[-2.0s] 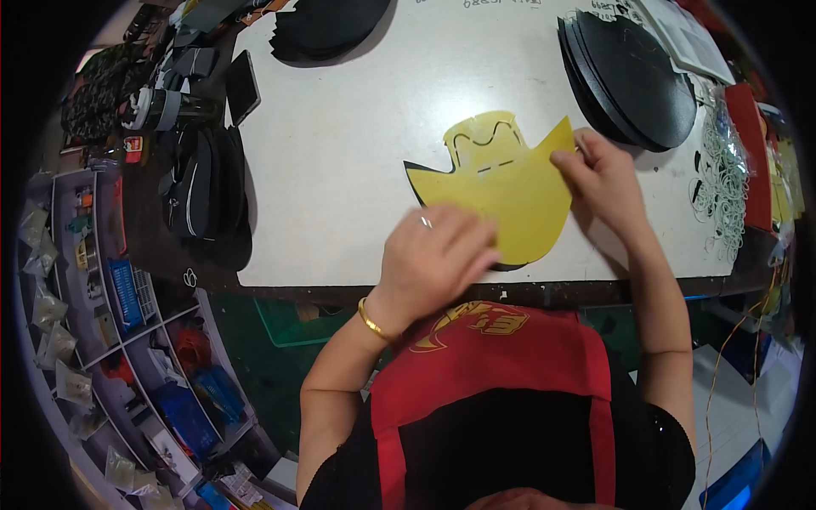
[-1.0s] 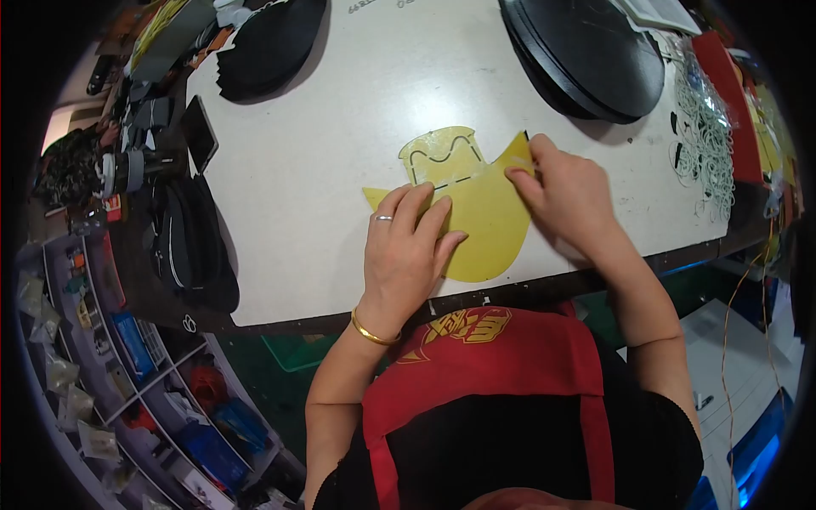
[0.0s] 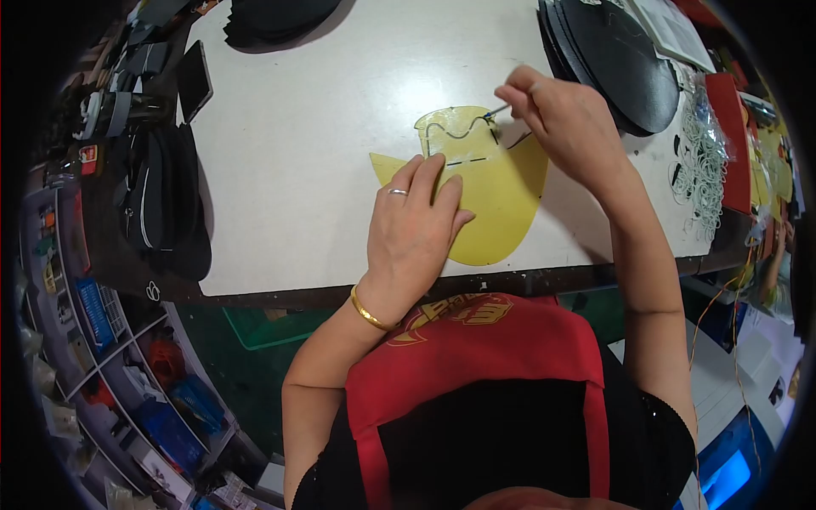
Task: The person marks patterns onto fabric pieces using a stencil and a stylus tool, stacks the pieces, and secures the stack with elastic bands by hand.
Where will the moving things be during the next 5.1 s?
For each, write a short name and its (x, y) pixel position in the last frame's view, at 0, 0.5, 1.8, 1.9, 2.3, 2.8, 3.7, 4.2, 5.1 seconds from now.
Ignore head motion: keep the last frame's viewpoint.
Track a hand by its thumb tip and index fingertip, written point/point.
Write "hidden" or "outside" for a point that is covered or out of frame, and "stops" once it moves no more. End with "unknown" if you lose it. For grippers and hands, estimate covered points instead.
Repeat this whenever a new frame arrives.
yellow stencil: (479, 194) (482, 194) (477, 187) (464, 177) (463, 176) (463, 179) (461, 181) (460, 176) (469, 179)
thin stylus pen: (501, 110) (536, 140) (537, 122) (522, 112) (512, 110) (521, 75) (412, 114) (438, 79) hidden
left hand: (463, 212)/(456, 180) (462, 216)/(455, 182) (461, 235)/(449, 205) (448, 224)/(429, 185) (449, 216)/(434, 177) (453, 220)/(438, 180) (452, 222)/(437, 177) (455, 222)/(440, 175) (444, 217)/(440, 171)
right hand: (500, 95)/(516, 95) (532, 119)/(540, 128) (515, 138)/(522, 134) (502, 125)/(510, 119) (497, 122)/(508, 114) (501, 90)/(513, 91) (397, 113)/(405, 107) (422, 68)/(434, 59) (515, 121)/(515, 113)

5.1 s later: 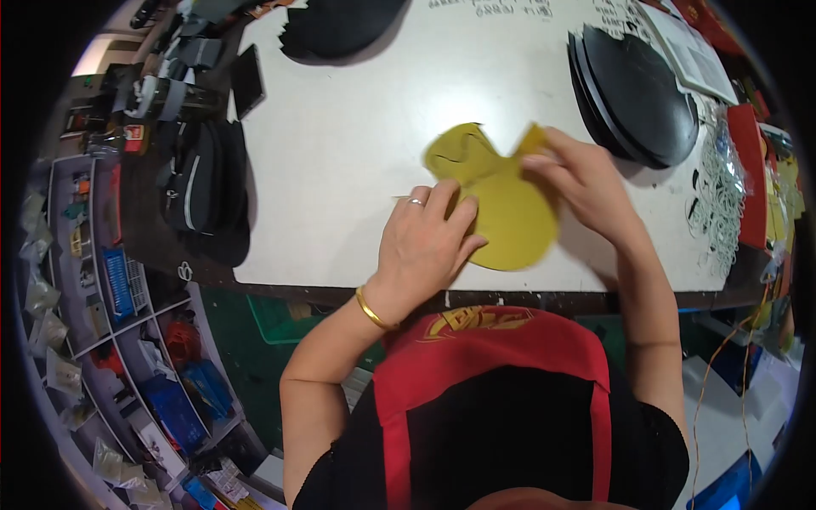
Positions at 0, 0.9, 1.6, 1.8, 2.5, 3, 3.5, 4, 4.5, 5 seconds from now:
yellow stencil: (495, 201) (495, 205) (491, 199) (492, 199) (488, 201) (486, 198) (488, 205) (491, 198) (652, 106) (501, 211)
thin stylus pen: hidden hidden (531, 147) (533, 147) (440, 133) (504, 144) (478, 142) (519, 149) (556, 157) (587, 167)
black fabric piece: hidden (518, 138) hidden hidden hidden hidden hidden hidden (608, 87) (639, 102)
black fabric piece: hidden hidden hidden hidden hidden hidden hidden hidden (340, 9) (643, 88)
left hand: (470, 234)/(469, 192) (474, 238)/(464, 203) (474, 231)/(466, 190) (475, 232)/(467, 194) (481, 240)/(468, 199) (480, 237)/(468, 194) (480, 238)/(470, 195) (483, 241)/(470, 200) (354, 55)/(357, 23) (500, 287)/(502, 256)
right hand: (537, 151)/(539, 144) (538, 158)/(547, 150) (519, 155)/(534, 143) (519, 154)/(532, 142) (429, 130)/(442, 127) (481, 137)/(498, 131) (447, 147)/(455, 146) (546, 108)/(545, 111) (709, 112)/(706, 108) (562, 165)/(562, 161)

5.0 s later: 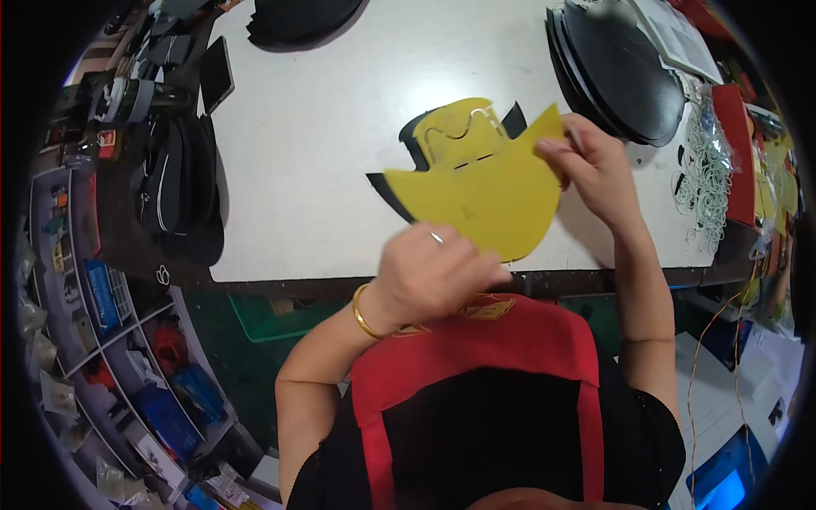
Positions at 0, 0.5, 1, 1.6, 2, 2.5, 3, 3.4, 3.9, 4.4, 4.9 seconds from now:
yellow stencil: (479, 189) (469, 185) (473, 184) (475, 188) (473, 185) (472, 186) (561, 105) (660, 92) (464, 174) stops
thin stylus pen: (570, 140) (529, 131) (528, 131) (427, 116) (461, 100) (478, 147) (500, 136) (516, 128) (534, 120) (510, 115) (503, 116)
black fabric piece: hidden hidden hidden hidden hidden hidden outside (340, 21) (406, 135) hidden hidden
left hand: (483, 269)/(483, 236) (456, 216)/(449, 171) (455, 215)/(450, 174) (464, 221)/(457, 181) (464, 222)/(456, 178) (463, 222)/(457, 178) (401, 145)/(397, 91) (351, 73)/(367, 57) (446, 211)/(434, 165) (453, 211)/(441, 168) (455, 212)/(443, 168)
right hand: (543, 138)/(543, 135) (508, 131)/(521, 128) (509, 133)/(526, 128) (410, 121)/(425, 115) (446, 89)/(460, 83) (469, 140)/(482, 136) (647, 98)/(635, 82) (728, 127)/(716, 116) (518, 126)/(527, 120) (492, 124)/(514, 117) (494, 124)/(512, 119)

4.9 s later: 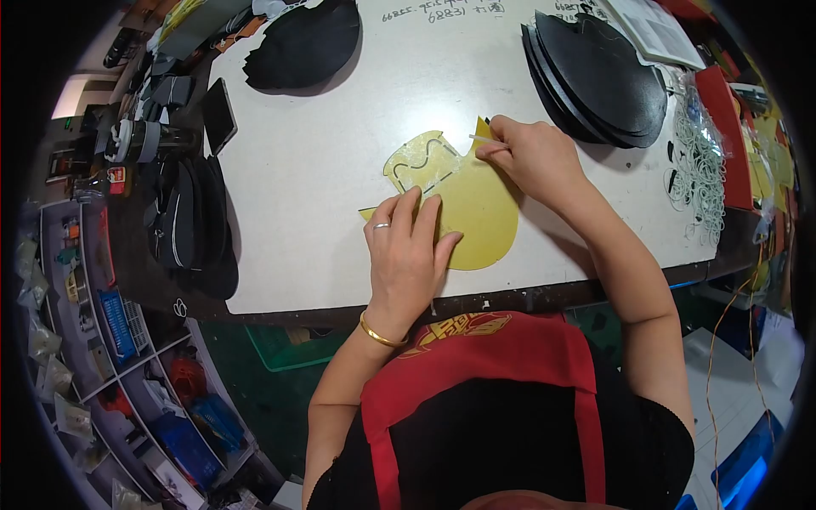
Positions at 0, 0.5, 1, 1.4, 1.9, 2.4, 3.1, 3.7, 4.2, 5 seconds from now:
yellow stencil: (459, 204) (464, 203) (471, 202) (470, 201) (463, 200) (621, 85) (682, 131) (664, 124) (582, 113) (440, 174)
thin stylus pen: (490, 140) (452, 147) (409, 156) (460, 154) hidden hidden hidden hidden hidden hidden
black fabric piece: hidden hidden hidden hidden (293, 51) (294, 36) (446, 196) (442, 198) (414, 228) (402, 245)
left hand: (452, 237)/(435, 197) (456, 246)/(436, 204) (457, 245)/(438, 207) (456, 245)/(438, 203) (458, 248)/(441, 205) (323, 82)/(321, 46) (459, 269)/(476, 242) (460, 270)/(475, 246) (446, 294)/(448, 276) (234, 239)/(198, 215)
right hand: (481, 149)/(499, 141) (479, 107)/(483, 99) (398, 153)/(412, 145) (439, 141)/(461, 139) (503, 108)/(506, 112) (682, 82)/(683, 79) (740, 169)/(728, 167) (725, 162)/(717, 160) (663, 140)/(650, 129) (369, 137)/(363, 114)

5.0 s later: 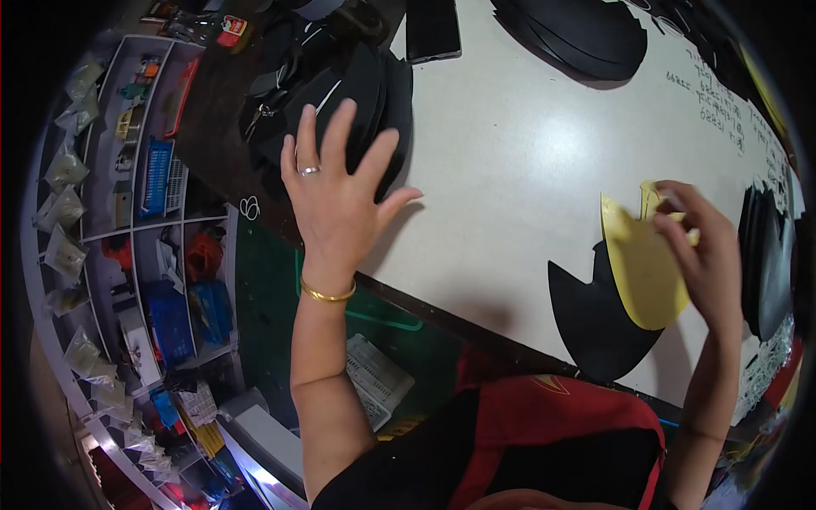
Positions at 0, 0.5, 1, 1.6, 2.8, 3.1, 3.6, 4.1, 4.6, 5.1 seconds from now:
yellow stencil: (644, 261) (674, 292) (674, 292) (674, 292) (674, 292) (674, 292) (674, 292) (667, 288) (696, 282) (637, 312)
thin stylus pen: hidden (369, 166) (541, 226) (677, 302) (606, 402) (655, 358) hidden hidden hidden hidden
black fabric piece: (599, 319) (599, 319) (599, 319) (592, 368) (632, 378) hidden hidden hidden hidden hidden
black fabric piece: hidden (384, 135) (526, 25) (666, 250) (662, 441) (662, 441) (660, 372) (634, 284) (632, 342) hidden
left hand: (410, 187)/(383, 130) (337, 176)/(359, 138) (389, 186)/(377, 154) (559, 409)/(576, 407) (622, 449)/(627, 455) (606, 456)/(611, 460) (595, 368)/(619, 360) (598, 344)/(621, 323) (609, 381)/(631, 369) (619, 335)/(648, 307)
right hand: (660, 219)/(662, 189) (393, 155)/(388, 151) (611, 85)/(603, 28) (685, 308)/(687, 297) (637, 387)/(632, 386) (698, 341)/(694, 333) (652, 457)/(648, 449) (712, 281)/(726, 266) (755, 320)/(757, 304) (687, 307)/(691, 307)

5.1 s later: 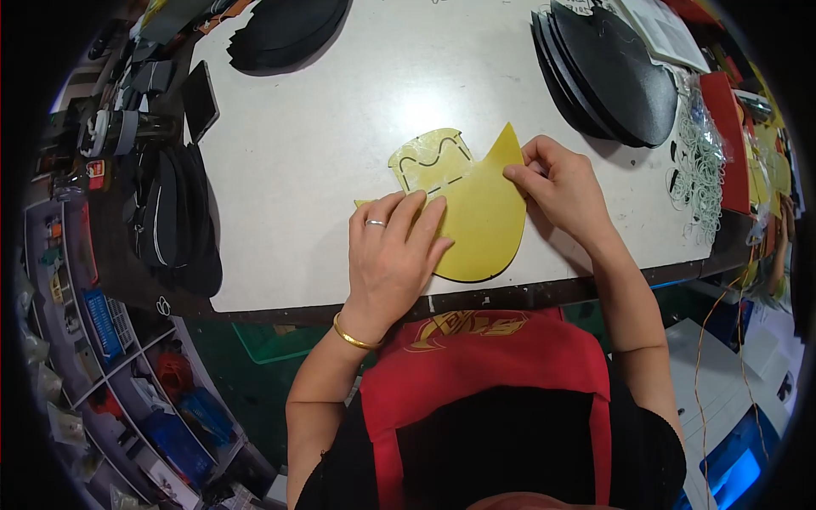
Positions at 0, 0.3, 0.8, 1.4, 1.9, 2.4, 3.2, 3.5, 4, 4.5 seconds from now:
yellow stencil: (462, 210) (462, 211) (466, 209) (473, 220) (470, 214) (466, 215) (609, 85) (670, 96) (479, 225) (474, 213)
thin stylus pen: hidden hidden (617, 173) (412, 180) (436, 152) (461, 180) hidden hidden (555, 163) (530, 152)
black fabric piece: hidden hidden hidden hidden hidden hidden (274, 13) (289, 12) (434, 157) hidden
left hand: (442, 242)/(439, 199) (444, 241)/(443, 205) (454, 250)/(447, 211) (454, 250)/(446, 211) (454, 250)/(446, 210) (454, 248)/(448, 210) (384, 139)/(384, 92) (307, 52)/(307, 36) (465, 274)/(462, 244) (461, 253)/(453, 211)
right hand: (510, 170)/(523, 168) (511, 173)/(526, 170) (655, 142)/(629, 143) (402, 164)/(417, 165) (415, 144)/(434, 137) (444, 178)/(460, 173) (686, 90)/(672, 84) (729, 126)/(719, 119) (533, 166)/(533, 166) (512, 154)/(523, 150)

